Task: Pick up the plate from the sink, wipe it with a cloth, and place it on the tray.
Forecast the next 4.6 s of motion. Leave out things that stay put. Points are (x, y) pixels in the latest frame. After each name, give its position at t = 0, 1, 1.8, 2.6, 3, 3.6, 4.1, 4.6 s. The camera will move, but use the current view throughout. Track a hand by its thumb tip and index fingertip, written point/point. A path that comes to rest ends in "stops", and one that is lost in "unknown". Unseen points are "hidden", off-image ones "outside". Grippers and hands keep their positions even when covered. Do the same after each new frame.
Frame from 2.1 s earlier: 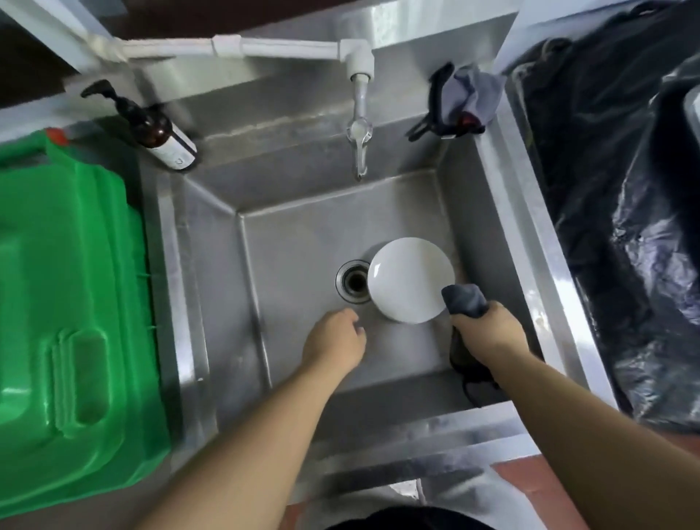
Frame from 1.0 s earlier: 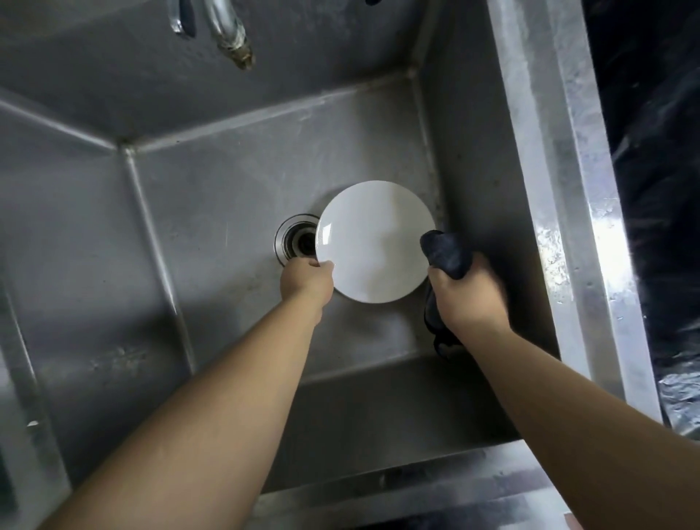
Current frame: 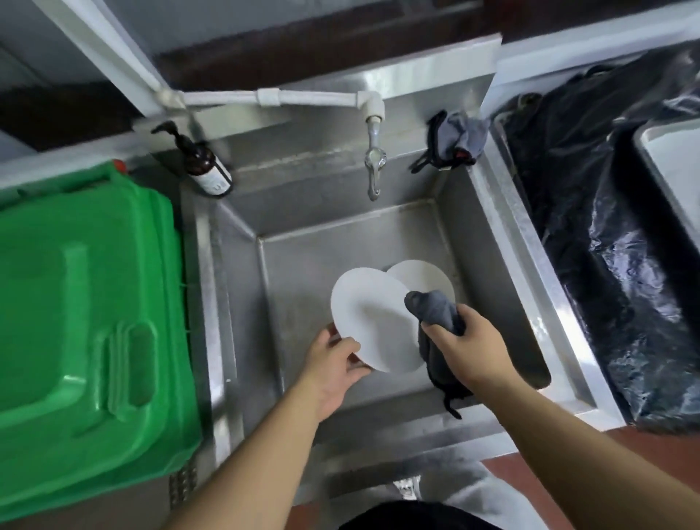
white round plate: (380, 320) (479, 279) (401, 224) (382, 239) (386, 263) (371, 226) (368, 254) (360, 232)
dark gray cloth: (440, 333) (399, 219) (370, 234) (456, 185) (471, 197) (433, 269) (451, 227) (428, 265)
left hand: (357, 347)/(352, 324) (428, 338)/(405, 258) (395, 277)/(359, 212) (357, 337)/(328, 241) (294, 254)/(309, 253) (324, 259)/(332, 256) (269, 216)/(291, 231) (307, 249)/(320, 235)
right hand: (427, 319)/(434, 320) (363, 235)/(345, 153) (332, 237)/(313, 186) (416, 144)/(426, 154) (427, 169)/(444, 186) (428, 220)/(421, 232) (433, 185)/(433, 200) (424, 223)/(420, 232)

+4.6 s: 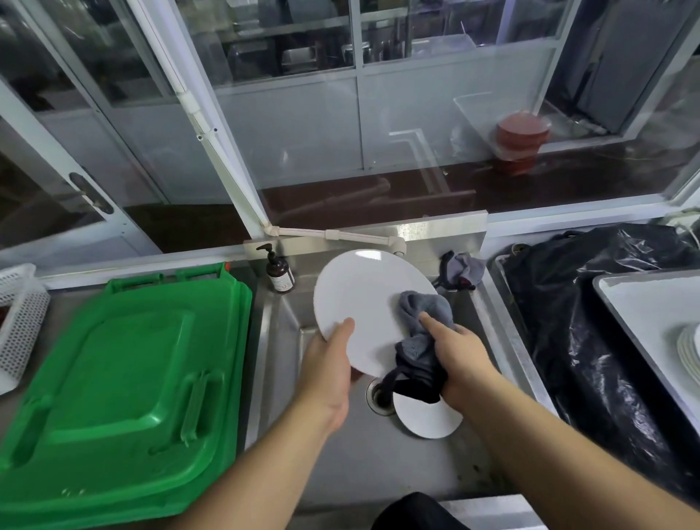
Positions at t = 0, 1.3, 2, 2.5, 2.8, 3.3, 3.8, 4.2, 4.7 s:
white round plate: (378, 317) (385, 316) (384, 302) (398, 312) (401, 321) (394, 298) (389, 303) (382, 309) (382, 317)
dark gray cloth: (419, 344) (434, 311) (433, 323) (391, 328) (388, 286) (402, 320) (424, 314) (437, 337) (446, 348)
left hand: (348, 322)/(356, 315) (336, 297)/(349, 298) (345, 316)/(359, 300) (371, 332)/(382, 311) (389, 348)/(388, 315) (405, 354)/(390, 317) (407, 328)/(385, 295) (406, 341)/(408, 304) (330, 319)/(336, 310)
right hand: (416, 317)/(416, 323) (426, 286)/(427, 298) (426, 295)/(426, 304) (373, 323)/(378, 280) (382, 271)/(386, 233) (392, 290)/(378, 295) (426, 275)/(380, 292) (418, 299)/(387, 308) (436, 285)/(398, 291)

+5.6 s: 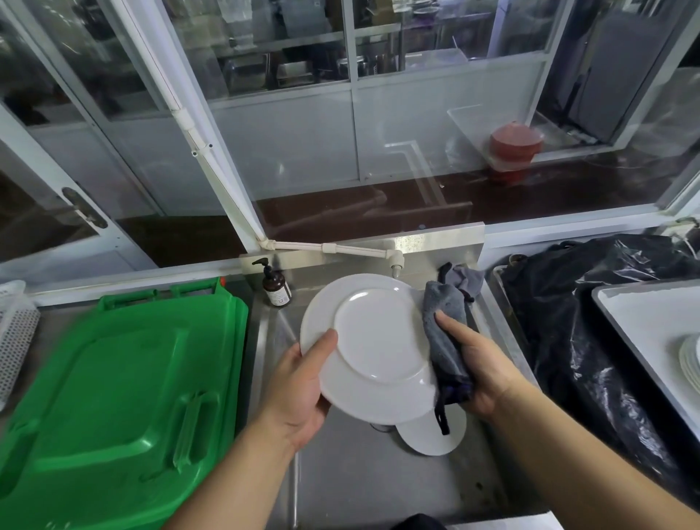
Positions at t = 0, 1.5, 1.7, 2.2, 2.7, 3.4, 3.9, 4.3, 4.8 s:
white round plate: (374, 349) (391, 356) (391, 355) (381, 338) (370, 321) (381, 344) (380, 360) (373, 331) (383, 345)
dark gray cloth: (446, 341) (463, 333) (461, 330) (447, 353) (439, 333) (449, 327) (448, 345) (434, 336) (452, 332)
left hand: (335, 336)/(339, 324) (331, 311)/(356, 314) (335, 312)/(358, 318) (338, 329)/(356, 325) (327, 311)/(338, 305) (327, 312)/(346, 311) (320, 331)/(349, 328) (333, 330)/(357, 325) (336, 349)/(352, 338)
right hand: (429, 315)/(409, 325) (446, 311)/(433, 316) (441, 308)/(429, 317) (436, 322)/(423, 328) (427, 302)/(418, 310) (430, 303)/(420, 312) (429, 320)/(425, 332) (426, 310)/(420, 317) (435, 309)/(429, 322)

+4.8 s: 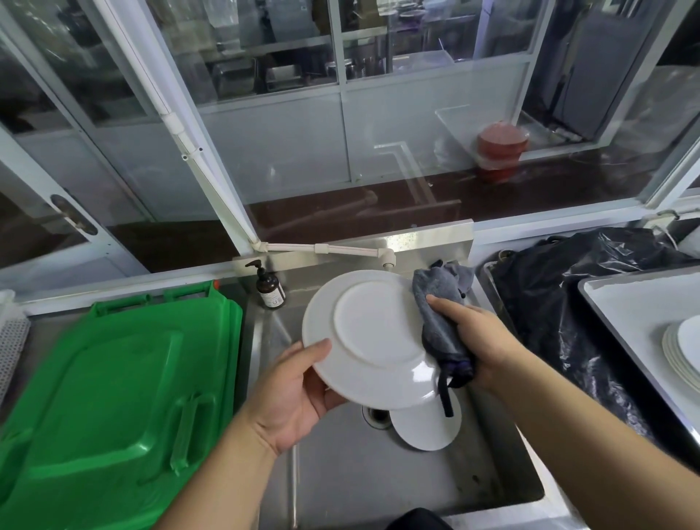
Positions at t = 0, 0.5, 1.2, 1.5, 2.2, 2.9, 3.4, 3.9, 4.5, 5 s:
white round plate: (375, 340) (361, 311) (390, 346) (376, 340) (389, 352) (353, 346) (327, 370) (410, 409) outside hidden
dark gray cloth: (442, 325) (389, 348) (404, 314) (393, 344) (401, 320) (408, 360) (393, 385) (491, 460) outside hidden
left hand: (329, 344)/(344, 333) (359, 334)/(372, 318) (391, 367)/(403, 347) (378, 360)/(393, 342) (400, 388)/(394, 410) (367, 402)/(369, 351) (266, 374)/(278, 362) (347, 388)/(362, 381) outside outside
right hand: (425, 303)/(420, 316) (390, 331)/(402, 308) (402, 286)/(392, 292) (390, 327)/(386, 315) (392, 287)/(389, 289) (392, 342)/(391, 341) (374, 366)/(372, 361) (468, 423)/(476, 423) outside unknown

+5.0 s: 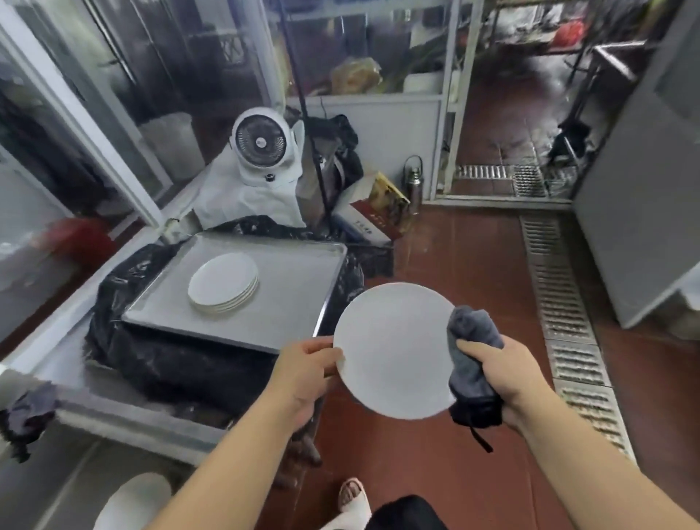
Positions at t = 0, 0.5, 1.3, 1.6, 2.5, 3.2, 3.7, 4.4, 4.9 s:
white round plate: (399, 351) (441, 276) (390, 211) (337, 230) (235, 268) (223, 279) stops
dark gray cloth: (475, 366) (501, 292) (430, 201) (372, 211) (265, 241) (250, 255) (248, 253) (269, 244) (266, 246)
left hand: (344, 360)/(355, 348) (394, 271)/(403, 262) (363, 222)/(365, 213) (314, 246)/(313, 237) (209, 287)/(202, 279) (199, 299)/(197, 286) (201, 295)/(198, 280) (204, 308)/(216, 307) (229, 309)/(236, 306)
right hand: (456, 346)/(458, 343) (491, 274)/(494, 279) (418, 196)/(423, 192) (360, 208)/(364, 207) (255, 243)/(256, 240) (241, 254)/(244, 253) (237, 254)/(243, 249) (260, 244)/(265, 242) (260, 246)/(263, 242)

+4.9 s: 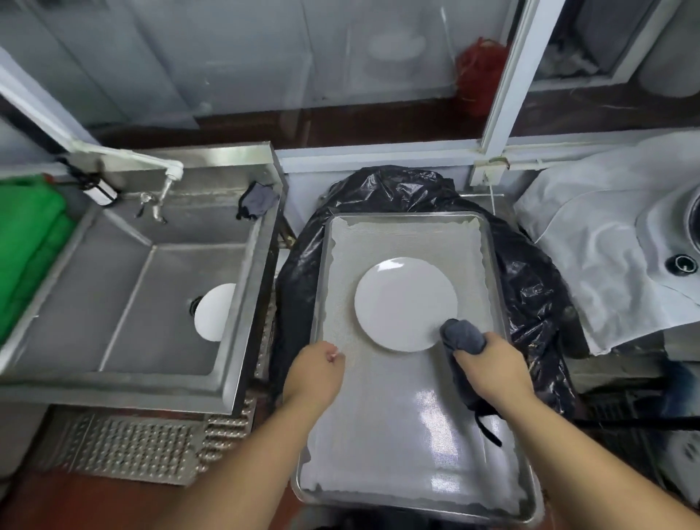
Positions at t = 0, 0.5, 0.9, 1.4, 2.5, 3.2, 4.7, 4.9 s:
white round plate: (217, 311) (217, 311) (217, 311) (217, 311) (217, 311) (217, 311) (178, 309) (144, 303)
dark gray cloth: (466, 361) (321, 419) (122, 469) (35, 440) (136, 312) (208, 326) (202, 334) (175, 327)
left hand: (334, 355)/(334, 368) (218, 440)/(221, 420) outside outside (82, 327)/(93, 323) (168, 321)/(173, 320) (166, 322)/(174, 317) (135, 318)/(143, 311)
right hand: (462, 350)/(470, 354) (312, 413)/(328, 420) (130, 477)/(138, 469) (41, 442)/(52, 424) (135, 303)/(149, 308) (207, 315)/(219, 322) (204, 320)/(213, 327) (178, 311)/(191, 316)

